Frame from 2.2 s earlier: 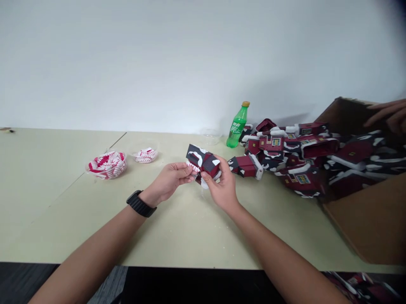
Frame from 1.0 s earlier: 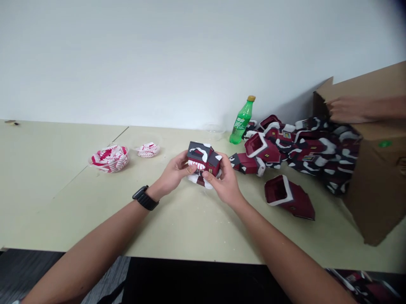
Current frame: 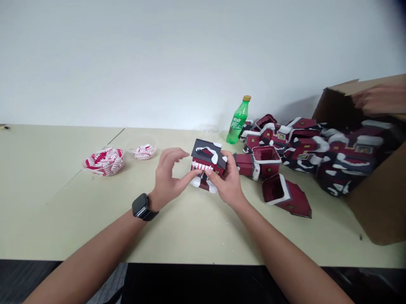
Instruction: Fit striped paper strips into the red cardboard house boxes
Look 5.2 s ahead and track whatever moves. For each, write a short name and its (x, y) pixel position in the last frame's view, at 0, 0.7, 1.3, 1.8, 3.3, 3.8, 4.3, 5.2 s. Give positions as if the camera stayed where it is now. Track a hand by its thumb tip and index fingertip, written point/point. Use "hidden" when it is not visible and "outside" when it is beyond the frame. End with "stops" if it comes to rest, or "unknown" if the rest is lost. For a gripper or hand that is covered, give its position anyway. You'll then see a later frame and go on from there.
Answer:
red cardboard house box: hidden hidden (324, 157) (324, 157) (324, 157) (316, 171) (312, 178) (312, 173)
left hand: (201, 171)/(188, 154) (191, 170)/(194, 167) (198, 170)/(197, 153) (200, 168)/(196, 153) unknown
right hand: (205, 169)/(213, 156) (200, 173)/(213, 156) (200, 171)/(207, 160) (202, 170)/(205, 161) (199, 168)/(200, 163) (270, 174)/(267, 168) (293, 185)/(298, 175) (280, 190)/(321, 147)

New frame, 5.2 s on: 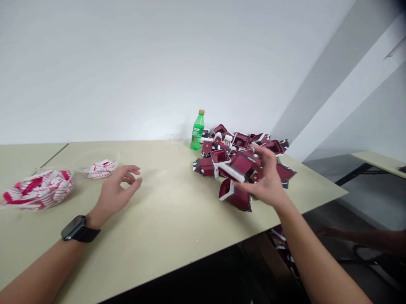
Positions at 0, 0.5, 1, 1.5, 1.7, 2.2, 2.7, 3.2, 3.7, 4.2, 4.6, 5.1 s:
red cardboard house box: (241, 167) (136, 183) (150, 182) (157, 178) (161, 176) (164, 174) (165, 175) (168, 174) (173, 170) (170, 170) stops
red and white striped paper strip: hidden hidden hidden hidden hidden hidden (136, 154) (152, 172) (153, 169) (160, 173) stops
left hand: (142, 178)/(140, 172) (145, 182)/(153, 180) (125, 169)/(128, 165) (105, 164)/(103, 164) (102, 165)/(100, 165) (102, 154)/(95, 152) (137, 155)/(136, 153) (158, 174)/(157, 172) (157, 168)/(155, 168) (161, 172)/(159, 172) (160, 173)/(159, 173) (160, 172)/(153, 171)
right hand: (232, 183)/(249, 149) (154, 211)/(165, 156) (161, 180)/(163, 175) (160, 178)/(162, 175) (161, 177)/(162, 174) (163, 176)/(163, 173) (164, 174)/(165, 174) (167, 174)/(167, 172) (170, 172)/(175, 167) (168, 177)/(174, 165) (167, 178)/(174, 166) (166, 180)/(173, 168)

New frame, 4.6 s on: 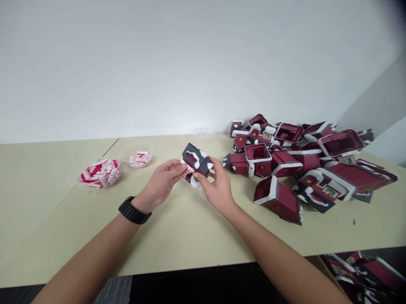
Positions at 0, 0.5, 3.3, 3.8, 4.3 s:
right hand: (194, 172)/(202, 159) (193, 173)/(200, 161) (195, 174)/(194, 171) (194, 177)/(192, 175) (267, 197)/(269, 166)

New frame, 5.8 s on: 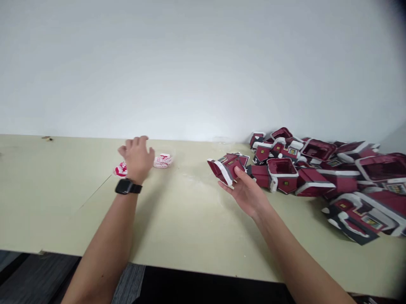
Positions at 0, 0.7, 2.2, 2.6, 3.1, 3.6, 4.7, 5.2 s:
red cardboard house box: (228, 169) (227, 172) (220, 180) (220, 180) (222, 182) (215, 185) hidden hidden
left hand: (153, 150)/(152, 144) (141, 161)/(136, 166) (208, 169)/(212, 167) (210, 173)/(214, 170) (211, 177)/(213, 174) (213, 178)/(215, 170) unknown
right hand: (235, 167)/(231, 165) (230, 170)/(226, 168) (227, 171)/(213, 171) (226, 170)/(213, 172) (228, 172)/(213, 173) (227, 182)/(213, 177) (216, 181)/(215, 176) (272, 167)/(286, 153)

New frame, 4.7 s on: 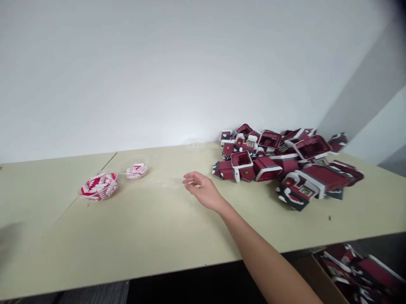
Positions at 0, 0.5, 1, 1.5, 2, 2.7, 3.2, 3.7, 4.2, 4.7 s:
red cardboard house box: (243, 166) (242, 164) (214, 154) (170, 178) (178, 179) (186, 173) (181, 174) (177, 179) (177, 182) (178, 185)
red and white striped paper strip: hidden hidden hidden hidden hidden hidden (157, 163) (173, 177) stops
right hand: (183, 184)/(183, 179) (234, 162)/(244, 148) (224, 145)/(231, 132) (185, 177)/(188, 170) (182, 179)/(187, 183) (191, 171)/(192, 176) (186, 175)/(192, 180) (180, 180)/(189, 184) (180, 182)/(192, 187) (181, 183)/(192, 190)

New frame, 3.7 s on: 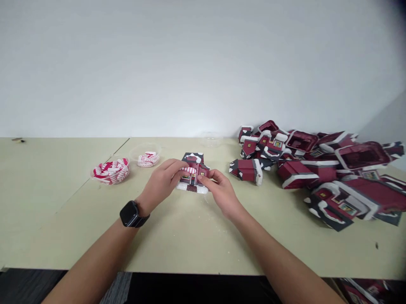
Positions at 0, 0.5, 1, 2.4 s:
red cardboard house box: (193, 173) (193, 176) (194, 180) (196, 184)
red and white striped paper strip: (189, 170) (191, 171) (191, 172) (194, 181)
left hand: (186, 170)/(189, 169) (186, 176)/(191, 172) (185, 174)/(192, 174) (196, 186)/(195, 168)
right hand: (198, 174)/(206, 180) (197, 177)/(208, 184) (197, 178)/(207, 187) (197, 184)/(200, 176)

